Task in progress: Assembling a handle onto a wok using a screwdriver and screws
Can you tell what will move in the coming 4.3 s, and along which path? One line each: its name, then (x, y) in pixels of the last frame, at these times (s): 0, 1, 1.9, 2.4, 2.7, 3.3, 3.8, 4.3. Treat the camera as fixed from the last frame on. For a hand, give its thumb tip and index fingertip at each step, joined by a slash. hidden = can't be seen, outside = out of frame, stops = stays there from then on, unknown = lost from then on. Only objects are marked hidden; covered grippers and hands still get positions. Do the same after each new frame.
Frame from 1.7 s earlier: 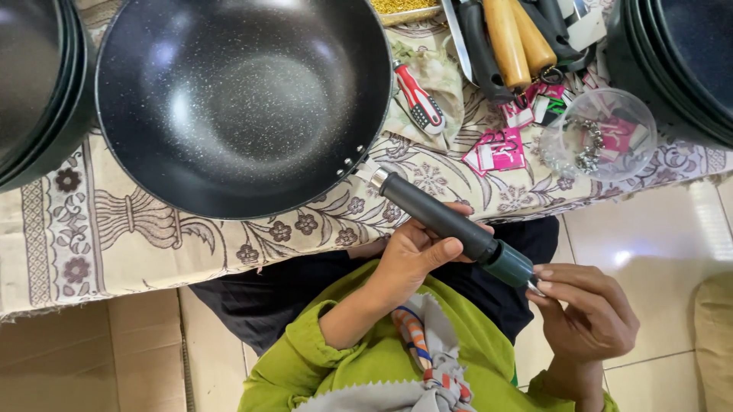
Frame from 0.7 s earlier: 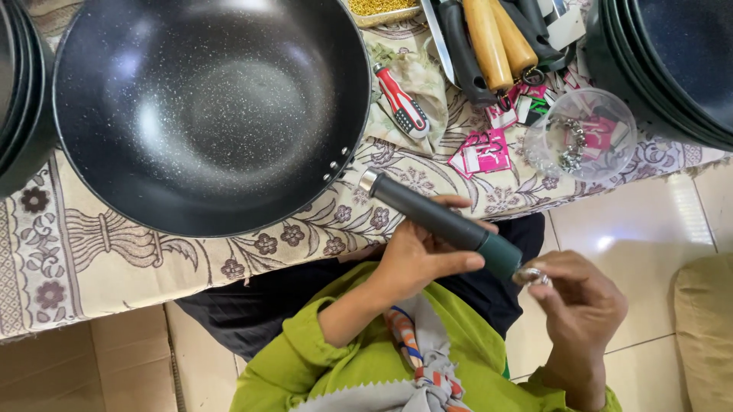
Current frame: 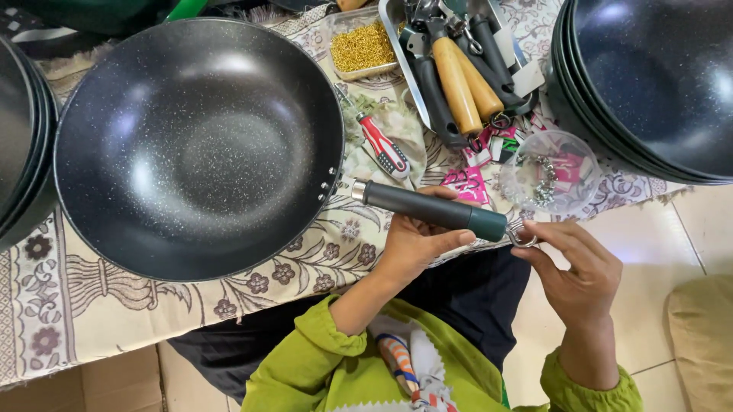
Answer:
right hand: (512, 248)/(528, 224) (518, 242)/(528, 232) (519, 231)/(505, 254) (506, 241)/(512, 224) (521, 223)/(506, 220) (524, 210)/(506, 245) (516, 228)/(516, 237) (510, 239)/(513, 223)

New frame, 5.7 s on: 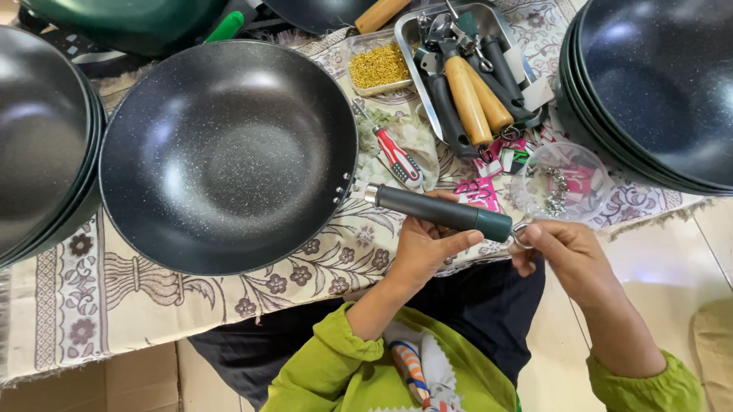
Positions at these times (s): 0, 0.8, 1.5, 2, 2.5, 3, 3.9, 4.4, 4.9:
right hand: (528, 229)/(516, 251) (528, 227)/(513, 256) (525, 231)/(512, 258) (519, 224)/(518, 257) (500, 249)/(524, 223) (524, 232)/(508, 239) (501, 263)/(516, 218) (507, 243)/(518, 234) (523, 225)/(517, 278)

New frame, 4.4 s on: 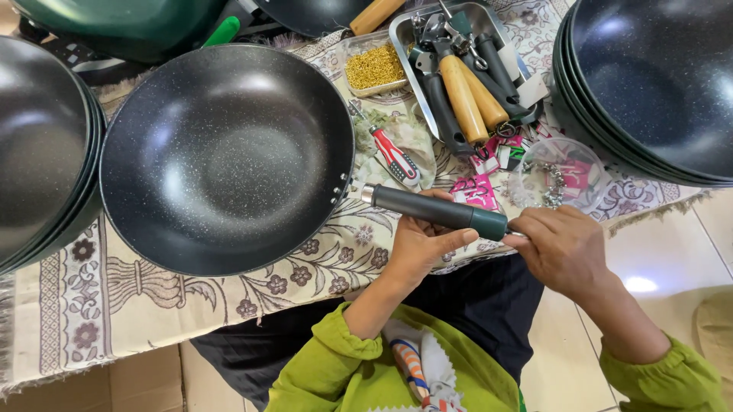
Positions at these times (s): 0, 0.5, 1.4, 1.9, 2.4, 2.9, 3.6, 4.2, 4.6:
right hand: (503, 239)/(514, 229) (519, 220)/(515, 273) (500, 259)/(524, 218) (519, 212)/(523, 255) (515, 231)/(523, 238) (509, 251)/(522, 223) (515, 222)/(513, 243) (517, 217)/(520, 250) (519, 212)/(518, 255)

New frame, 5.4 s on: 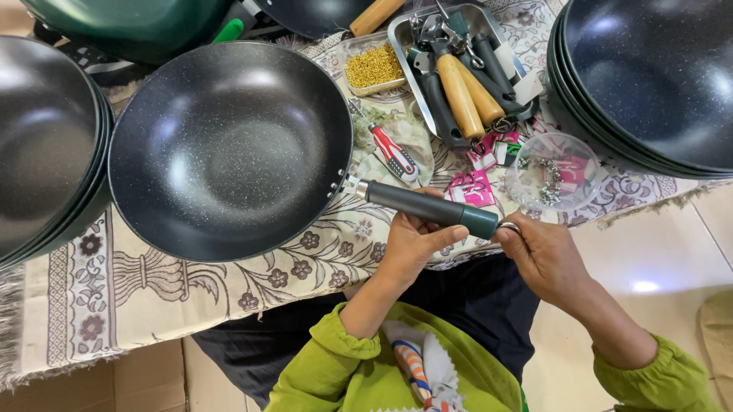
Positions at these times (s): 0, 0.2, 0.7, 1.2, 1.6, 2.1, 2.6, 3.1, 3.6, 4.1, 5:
black speckled wok: (230, 151) (231, 150) (233, 138) (237, 129) (235, 130) (231, 136) (230, 145) stops
black handle with green end cap: (428, 207) (427, 211) (403, 247) (364, 275) (367, 273) (387, 256) (417, 227) (428, 220) stops
metal eye bolt: (507, 229) (507, 235) (476, 293) (418, 346) (421, 337) (452, 309) (495, 260) (501, 247) stops
pink paper tag: (475, 188) (475, 188) (475, 188) (475, 188) (475, 188) (461, 190) (460, 196) (458, 174) (426, 177) (403, 181) (354, 39)
left hand: (466, 233)/(441, 197) (463, 240)/(440, 202) (430, 281)/(417, 239) (372, 303)/(380, 273) (372, 299)/(384, 269) (399, 287)/(404, 247) (433, 247)/(426, 212) (422, 255)/(422, 233) (426, 180)/(426, 174) (401, 180)/(399, 172) (351, 40)/(364, 40)
right hand: (500, 229)/(501, 243) (501, 236)/(502, 250) (460, 308)/(469, 299) (423, 365)/(422, 334) (458, 235)/(444, 230) (475, 191)/(460, 174) (472, 208)/(467, 181) (467, 176)/(451, 161) (443, 187)/(438, 161) (409, 182)/(409, 178) (372, 70)/(374, 63)

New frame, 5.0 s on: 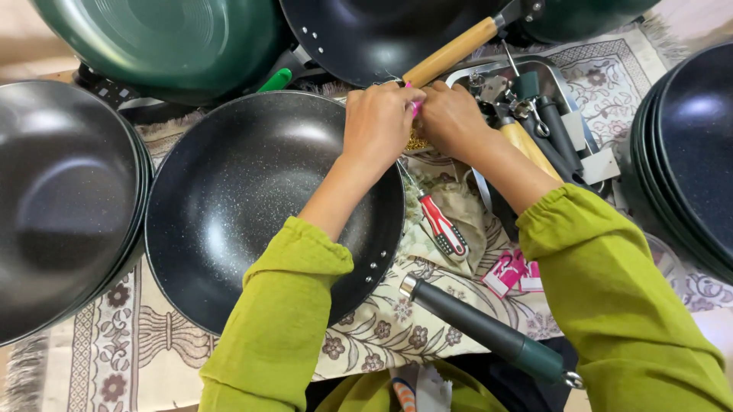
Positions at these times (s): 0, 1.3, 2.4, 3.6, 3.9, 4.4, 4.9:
pink paper tag: (412, 101) (434, 156) outside outside outside outside outside
small gold tag fastener: hidden hidden outside (425, 405) (421, 404) (421, 395) (422, 394)
left hand: (410, 104)/(424, 104) (456, 167)/(449, 167) outside/(400, 401) (389, 405)/(375, 369) outside/(394, 377) outside/(407, 384) outside/(406, 384)
right hand: (422, 122)/(425, 115) (479, 164)/(471, 153) outside (431, 405)/(433, 399) (427, 401)/(427, 399) (429, 400)/(426, 393) (427, 399)/(424, 392)

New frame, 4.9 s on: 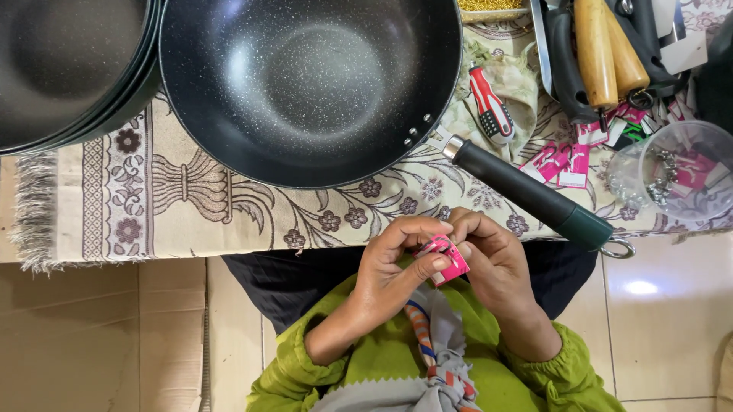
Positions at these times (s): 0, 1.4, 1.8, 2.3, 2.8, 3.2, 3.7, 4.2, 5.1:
pink paper tag: (444, 259) (448, 261) (452, 259) (455, 251) (454, 250) (446, 240) (436, 236) (449, 260) (472, 260)
small gold tag fastener: (454, 244) hidden hidden hidden hidden (451, 240) (444, 237) (456, 241) (479, 249)
left hand: (450, 261)/(445, 223) (455, 258)/(453, 227) (456, 258)/(447, 220) (460, 257)/(461, 251) (460, 253)/(458, 247) (445, 242)/(443, 235) (432, 233)/(431, 231) (452, 248)/(453, 244) (477, 247)/(477, 245)
right hand: (460, 246)/(454, 245) (461, 254)/(457, 253) (459, 255)/(456, 251) (461, 257)/(461, 248) (458, 257)/(461, 247) (459, 244)/(455, 231) (461, 239)/(460, 231) (456, 247)/(451, 238) (486, 257)/(486, 243)

